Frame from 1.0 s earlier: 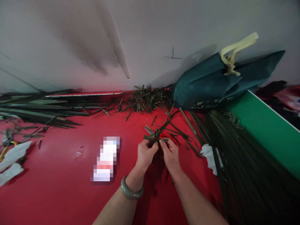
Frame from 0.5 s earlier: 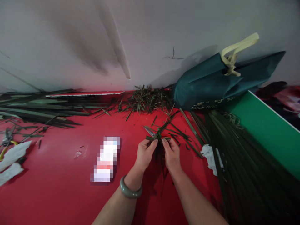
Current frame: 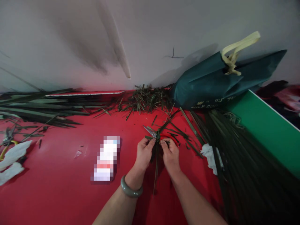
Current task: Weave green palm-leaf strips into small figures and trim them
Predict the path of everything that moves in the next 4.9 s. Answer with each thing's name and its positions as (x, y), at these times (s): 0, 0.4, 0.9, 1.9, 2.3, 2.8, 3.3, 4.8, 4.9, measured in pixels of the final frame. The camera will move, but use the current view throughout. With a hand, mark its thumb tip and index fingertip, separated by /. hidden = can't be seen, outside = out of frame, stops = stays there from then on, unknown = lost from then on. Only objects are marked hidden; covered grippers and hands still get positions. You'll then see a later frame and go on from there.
woven green palm-leaf figure: (157, 140) (155, 138) (153, 138) (152, 135) (150, 134) (152, 135) (153, 136) (156, 146) (155, 151)
left hand: (155, 139)/(157, 140) (153, 138)/(153, 137) (153, 138)/(154, 136) (155, 139)/(153, 135) (151, 137)/(150, 135) (151, 137)/(152, 134) (151, 137)/(152, 134) (155, 145)/(156, 144) (154, 153)/(155, 151)
right hand: (162, 141)/(161, 142) (162, 140)/(161, 140) (153, 147)/(150, 145) (152, 148)/(154, 137) (160, 142)/(158, 138) (161, 141)/(159, 141) (156, 143)/(158, 149) (162, 144)/(160, 145) (159, 152)/(159, 154)

